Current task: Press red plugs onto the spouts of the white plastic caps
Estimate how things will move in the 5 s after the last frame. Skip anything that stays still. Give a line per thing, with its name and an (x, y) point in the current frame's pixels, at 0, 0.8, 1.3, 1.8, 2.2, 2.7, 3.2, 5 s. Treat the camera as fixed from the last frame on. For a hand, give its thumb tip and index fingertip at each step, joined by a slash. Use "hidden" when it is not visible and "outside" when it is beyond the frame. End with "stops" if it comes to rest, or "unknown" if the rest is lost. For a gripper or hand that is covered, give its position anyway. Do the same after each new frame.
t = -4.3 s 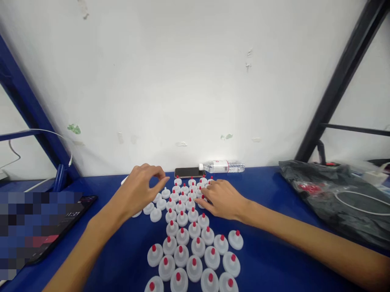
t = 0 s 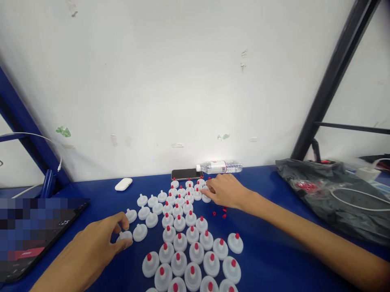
white plastic spout cap: (207, 196) (184, 273) (155, 242) (141, 228) (151, 237) stops
white plastic spout cap: (188, 208) (188, 208) (188, 208) (188, 208) (188, 207) (178, 209) (178, 232) (108, 227)
right hand: (203, 191)/(215, 195) (182, 255)/(220, 268) (196, 192)/(222, 214) (214, 205)/(222, 203) (192, 203)/(184, 202) (184, 208)/(187, 206) (188, 229)/(194, 229) (209, 203)/(201, 202)

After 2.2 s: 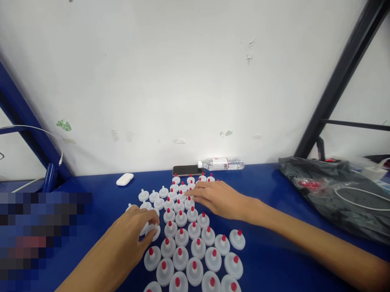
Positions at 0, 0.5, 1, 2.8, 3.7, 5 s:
white plastic spout cap: (190, 203) (180, 204) (180, 227) (110, 220) (122, 225) (122, 225)
left hand: (154, 224)/(156, 229) (174, 219)/(170, 195) (184, 234)/(184, 220) (117, 210)/(119, 216) (143, 199)/(140, 197) unknown
right hand: (194, 199)/(186, 198) (187, 204)/(190, 202) (190, 225)/(197, 225) (211, 199)/(203, 198) (190, 197)/(187, 197) (204, 191)/(206, 196)

